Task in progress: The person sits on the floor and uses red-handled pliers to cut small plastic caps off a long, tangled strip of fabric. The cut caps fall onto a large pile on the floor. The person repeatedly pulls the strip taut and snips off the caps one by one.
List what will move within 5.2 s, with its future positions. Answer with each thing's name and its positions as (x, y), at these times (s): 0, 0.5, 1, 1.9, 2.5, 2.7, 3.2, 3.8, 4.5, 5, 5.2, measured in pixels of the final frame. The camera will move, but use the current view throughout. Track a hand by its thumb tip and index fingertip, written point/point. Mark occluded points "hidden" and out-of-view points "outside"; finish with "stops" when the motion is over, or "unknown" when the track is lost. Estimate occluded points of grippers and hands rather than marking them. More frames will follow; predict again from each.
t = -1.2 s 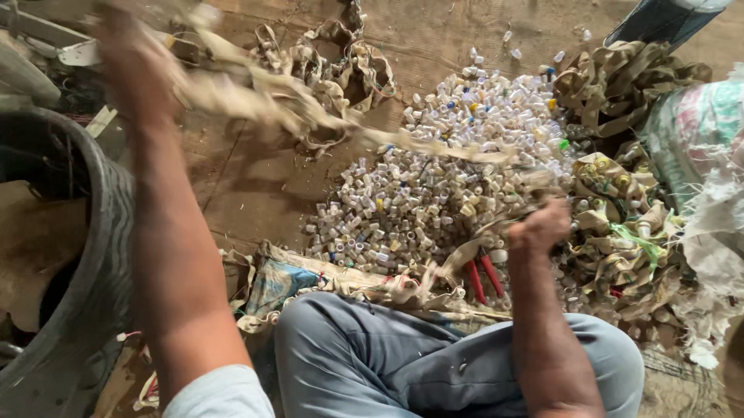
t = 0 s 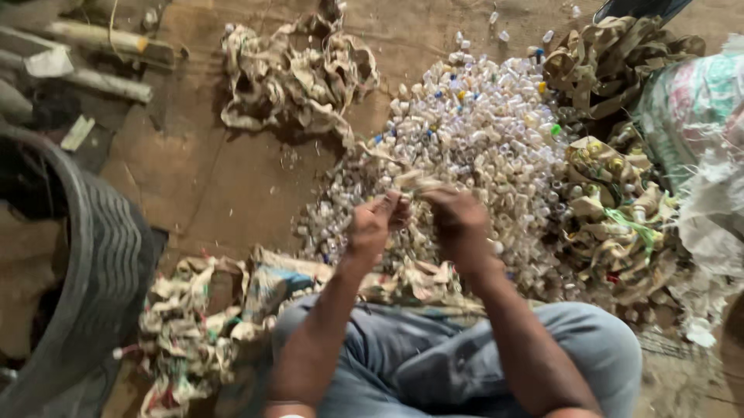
long tangled beige fabric strip with wires: (401, 180) (395, 200) (420, 200) (422, 197) (425, 197) (425, 199) (425, 199) (422, 202) stops
left hand: (387, 199)/(402, 201) (394, 209)/(411, 206) (439, 228)/(435, 214) (428, 222)/(416, 204) (424, 219)/(414, 203) (421, 220)/(412, 200) (428, 222)/(426, 216) (427, 220)/(429, 220) (420, 218)/(424, 219) stops
right hand: (439, 214)/(429, 197) (416, 250)/(417, 235) (448, 225)/(447, 226) (445, 217)/(442, 220) (442, 216)/(440, 216) (467, 212)/(471, 204) (441, 222)/(438, 213) (442, 215)/(444, 227) (443, 216)/(441, 225) (446, 221)/(445, 218) (441, 220)/(439, 217)

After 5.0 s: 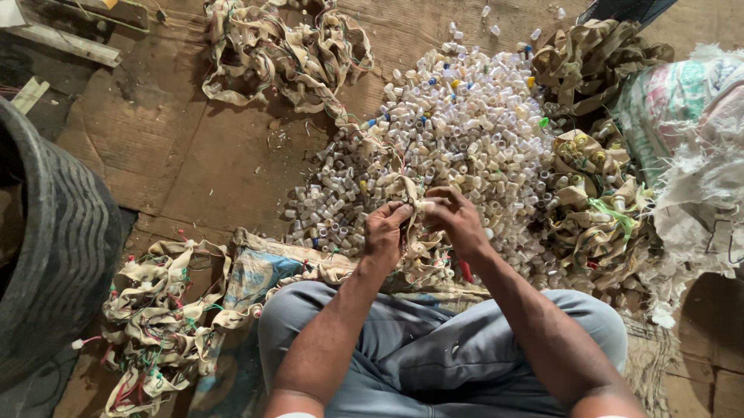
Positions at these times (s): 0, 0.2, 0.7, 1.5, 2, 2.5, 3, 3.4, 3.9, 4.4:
left hand: (407, 207)/(410, 206) (407, 205)/(408, 205) (404, 206)/(407, 205) (415, 229)/(423, 227) (409, 202)/(414, 200) (416, 218)/(411, 190) (410, 206)/(401, 194) (410, 208)/(395, 193) (410, 204)/(394, 190) (422, 218)/(411, 199)
right hand: (434, 209)/(431, 207) (430, 208)/(427, 205) (429, 204)/(427, 200) (432, 195)/(417, 195) (432, 208)/(425, 198) (425, 208)/(420, 200) (425, 209)/(419, 202) (428, 201)/(423, 207) (428, 208)/(427, 204) (431, 200)/(431, 189)

